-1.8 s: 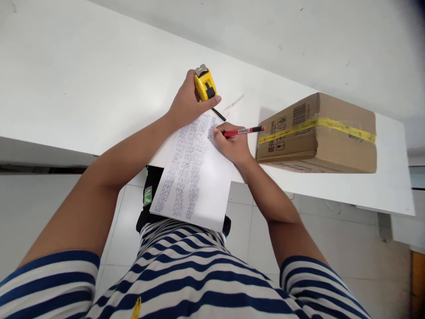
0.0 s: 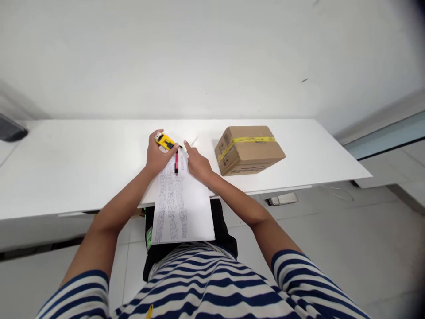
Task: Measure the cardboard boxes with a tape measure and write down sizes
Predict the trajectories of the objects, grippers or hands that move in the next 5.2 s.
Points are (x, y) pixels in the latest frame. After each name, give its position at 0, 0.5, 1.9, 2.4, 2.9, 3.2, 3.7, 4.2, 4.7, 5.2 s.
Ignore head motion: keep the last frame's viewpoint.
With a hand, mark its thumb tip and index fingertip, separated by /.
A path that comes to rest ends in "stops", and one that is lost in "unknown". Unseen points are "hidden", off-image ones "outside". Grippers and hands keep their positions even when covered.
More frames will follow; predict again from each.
yellow tape measure: (165, 142) (278, 154) (326, 151) (319, 150) (303, 145) (327, 158) (326, 161) (357, 152) (295, 149) (296, 150)
left hand: (178, 146)/(162, 132) (284, 148)/(270, 140) unknown
right hand: (188, 161)/(183, 145) (274, 177)/(296, 144) (374, 148)/(335, 148) (362, 147)/(329, 148) (337, 148)/(310, 148) (371, 168)/(333, 148) (370, 167)/(323, 146) (380, 150)/(351, 142) (312, 141)/(296, 142) (312, 143)/(297, 143)

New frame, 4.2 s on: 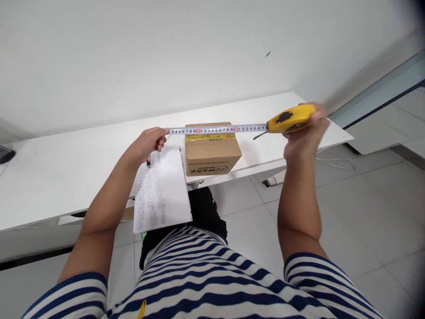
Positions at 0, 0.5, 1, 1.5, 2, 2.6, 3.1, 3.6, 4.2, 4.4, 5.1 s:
yellow tape measure: (290, 119) (249, 127) (248, 127) (273, 120) (223, 169) (222, 156) (232, 161) (251, 150) (236, 141) (248, 124) (248, 116)
cardboard box with yellow tape: (212, 149) (212, 149) (212, 149) (212, 149) (212, 149) (202, 142) (207, 139) (210, 141) stops
left hand: (171, 132)/(164, 139) (191, 135)/(181, 143) (191, 135)/(179, 145) (185, 103)/(182, 113) (211, 120)/(207, 129) (213, 116)/(213, 122) (213, 132)/(204, 119) unknown
right hand: (314, 113)/(297, 111) (261, 116)/(254, 120) (262, 118)/(255, 121) (277, 130)/(284, 115) (207, 169)/(227, 154) (209, 161)/(232, 145) (222, 165)/(238, 156) (256, 152)/(249, 144) (226, 168)/(235, 134) (246, 142)/(258, 111) (248, 126)/(254, 103)

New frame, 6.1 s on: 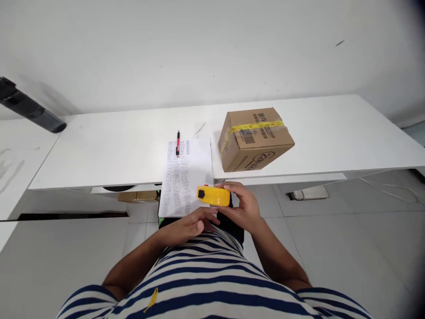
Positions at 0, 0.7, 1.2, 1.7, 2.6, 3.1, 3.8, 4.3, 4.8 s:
yellow tape measure: (214, 196) (112, 182) (172, 124) (181, 124) (184, 125) stops
red and black pen: (178, 144) (178, 149) (198, 147) (201, 142) (201, 148) stops
left hand: (205, 223)/(219, 218) (124, 179)/(118, 174) (183, 133)/(170, 122) (191, 132)/(180, 122) (192, 132)/(183, 122) stops
right hand: (213, 207)/(221, 190) (175, 142)/(176, 133) (185, 144)/(192, 145) (190, 137)/(194, 149) (188, 148)/(199, 157) stops

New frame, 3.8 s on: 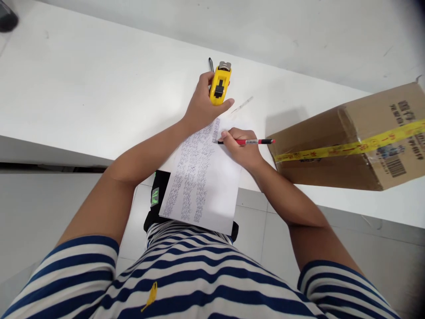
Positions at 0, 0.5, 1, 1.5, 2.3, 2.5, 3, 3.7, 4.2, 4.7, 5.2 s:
yellow tape measure: (220, 84) (221, 85) (222, 86) (221, 88) (382, 160) (391, 215) (414, 280) outside outside outside hidden
red and black pen: (246, 142) (247, 142) (248, 141) (240, 145) (216, 113) stops
cardboard box with yellow tape: (350, 140) (350, 140) (350, 140) (350, 140) (350, 140) (350, 140) (350, 140) (403, 172) hidden hidden hidden
left hand: (231, 102)/(224, 76) (230, 102)/(223, 78) (230, 104)/(224, 80) (222, 105)/(223, 79) unknown
right hand: (221, 131)/(229, 148) (221, 130)/(227, 148) (223, 130)/(226, 147) (224, 128)/(222, 131) (319, 185)/(387, 131) (296, 196)/(413, 205) (375, 245)/outside outside outside outside unknown

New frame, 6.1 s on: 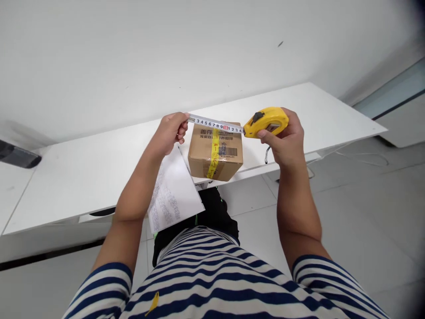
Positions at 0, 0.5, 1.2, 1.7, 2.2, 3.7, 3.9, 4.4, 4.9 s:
yellow tape measure: (266, 122) (263, 133) (251, 117) (207, 154) (211, 146) (249, 143) (259, 139) (226, 150) (259, 128)
cardboard box with yellow tape: (215, 152) (215, 152) (215, 152) (215, 152) (215, 152) (205, 145) stops
left hand: (190, 116)/(183, 128) (192, 136)/(184, 148) (188, 119)/(180, 129) (219, 94)/(212, 100) (214, 102)/(208, 111) (182, 157)/(182, 145) (174, 152)/(176, 140) (213, 148)/(199, 159) (178, 133)/(171, 141)
right hand: (254, 137)/(271, 114) (252, 148)/(267, 121) (243, 129)/(258, 108) (189, 159)/(209, 137) (188, 148)/(211, 128) (255, 143)/(242, 137) (253, 140)/(258, 134) (217, 177)/(227, 142) (252, 137)/(264, 118)

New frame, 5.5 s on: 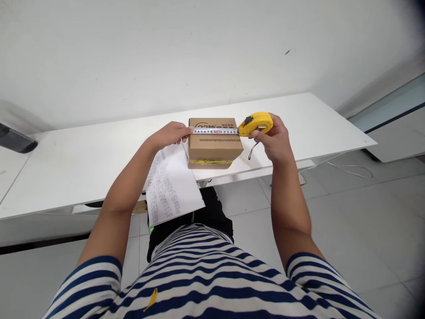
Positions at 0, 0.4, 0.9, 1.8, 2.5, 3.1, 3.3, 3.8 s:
yellow tape measure: (256, 124) (238, 171) (171, 177) (140, 135) (144, 135) stops
red and black pen: (152, 148) (152, 148) (152, 148) (158, 154) (183, 153) stops
left hand: (195, 129)/(184, 139) (201, 153)/(189, 168) (167, 167)/(177, 175) (140, 132)/(137, 133) (144, 132)/(140, 131) stops
right hand: (250, 133)/(260, 115) (228, 186)/(248, 159) (175, 185)/(165, 175) (165, 146)/(160, 148) (161, 154)/(175, 161) (162, 159)/(175, 162) stops

